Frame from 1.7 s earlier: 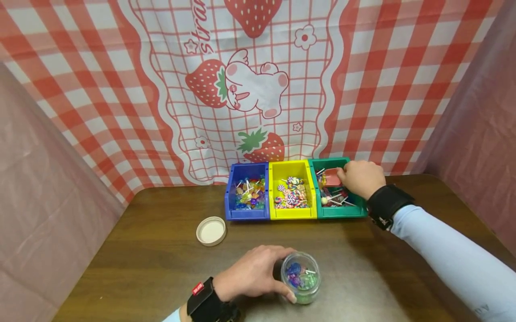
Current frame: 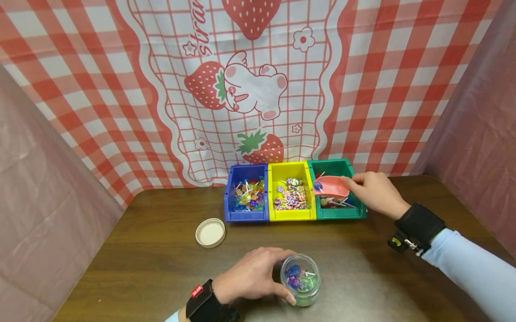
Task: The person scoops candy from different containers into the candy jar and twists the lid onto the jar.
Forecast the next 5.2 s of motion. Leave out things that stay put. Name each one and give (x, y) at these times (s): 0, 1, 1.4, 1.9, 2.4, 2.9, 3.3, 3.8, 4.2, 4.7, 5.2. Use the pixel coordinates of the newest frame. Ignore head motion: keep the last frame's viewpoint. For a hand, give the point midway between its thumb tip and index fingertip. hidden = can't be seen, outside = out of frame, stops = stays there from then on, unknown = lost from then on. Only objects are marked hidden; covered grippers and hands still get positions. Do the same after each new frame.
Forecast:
pink plastic scoop: (333, 187) (315, 260) (314, 256) (311, 201) (298, 191) (295, 191) (293, 192) (295, 194) (289, 197) stops
blue lollipop: (318, 187) (299, 265) hidden hidden hidden hidden hidden hidden hidden hidden hidden
right hand: (352, 188) (335, 250) (334, 246) (328, 198) (309, 190) (301, 188) (304, 187) (307, 185) (300, 190) (304, 192) (301, 196)

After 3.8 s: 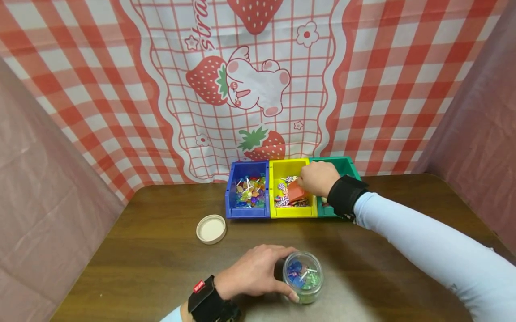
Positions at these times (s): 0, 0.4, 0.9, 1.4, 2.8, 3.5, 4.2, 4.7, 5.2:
pink plastic scoop: (296, 191) (290, 194) (293, 196) (291, 198) (287, 194) (301, 187) (310, 219) (313, 244) (315, 254)
pink and blue swirl lollipops: hidden hidden hidden hidden (282, 196) (294, 189) (302, 224) (306, 252) (309, 260)
right hand: (309, 183) (302, 187) (305, 190) (303, 193) (303, 188) (321, 187) (328, 212) (333, 233) (328, 244)

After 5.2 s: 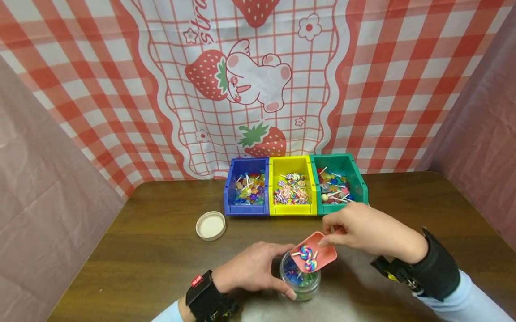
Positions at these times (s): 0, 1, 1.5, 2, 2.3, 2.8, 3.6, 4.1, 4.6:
pink plastic scoop: (314, 252) (314, 254) (314, 252) (309, 191) (298, 179) (297, 181) (295, 185) (293, 185) (290, 188)
pink and blue swirl lollipops: (308, 259) (308, 261) (298, 276) stops
right hand: (328, 243) (327, 250) (328, 246) (322, 186) (307, 175) (297, 177) (306, 177) (304, 177) (303, 182)

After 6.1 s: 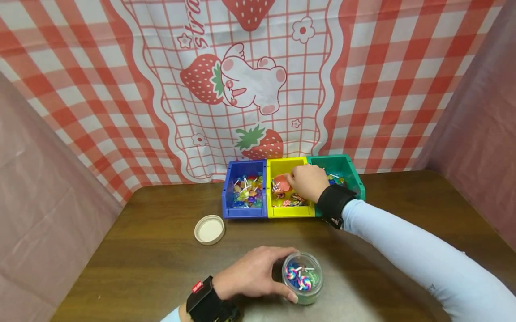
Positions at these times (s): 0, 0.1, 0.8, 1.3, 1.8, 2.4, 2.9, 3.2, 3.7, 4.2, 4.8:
pink plastic scoop: (282, 184) (281, 185) (283, 182) (285, 181) (292, 179) (300, 181) (309, 211) (312, 238) (314, 254) (314, 261) (315, 229)
purple and orange striped swirl lollipops: hidden hidden (277, 186) (277, 185) (283, 182) (294, 183) (304, 216) (309, 244) (313, 262) (300, 278) (300, 278)
right hand: (296, 181) (294, 182) (301, 180) (305, 179) (313, 179) (323, 181) (331, 206) (334, 225) (330, 243) (329, 249) (334, 222)

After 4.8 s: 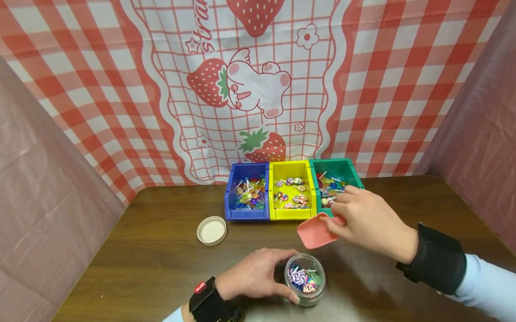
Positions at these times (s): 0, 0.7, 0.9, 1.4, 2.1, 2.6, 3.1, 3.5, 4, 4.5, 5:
pink plastic scoop: (317, 231) (297, 187) (296, 189) (289, 191) (283, 181) (285, 184) (285, 188) (283, 193) stops
right hand: (337, 224) (309, 187) (305, 185) (301, 189) (295, 182) (299, 184) stops

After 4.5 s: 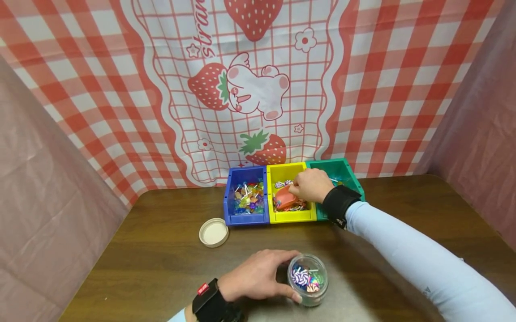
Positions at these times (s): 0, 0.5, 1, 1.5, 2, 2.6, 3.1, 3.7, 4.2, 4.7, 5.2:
pink plastic scoop: (285, 198) (284, 194) (283, 195) (281, 186) (280, 185) (285, 188) (286, 197) (284, 201) (288, 189) (305, 187) (335, 233)
rainbow swirl lollipops: hidden hidden hidden hidden hidden hidden hidden hidden (279, 189) (293, 187) (321, 236)
right hand: (302, 189) (299, 187) (299, 187) (295, 182) (293, 181) (300, 183) (301, 188) (296, 191) (307, 186) (325, 186) (351, 226)

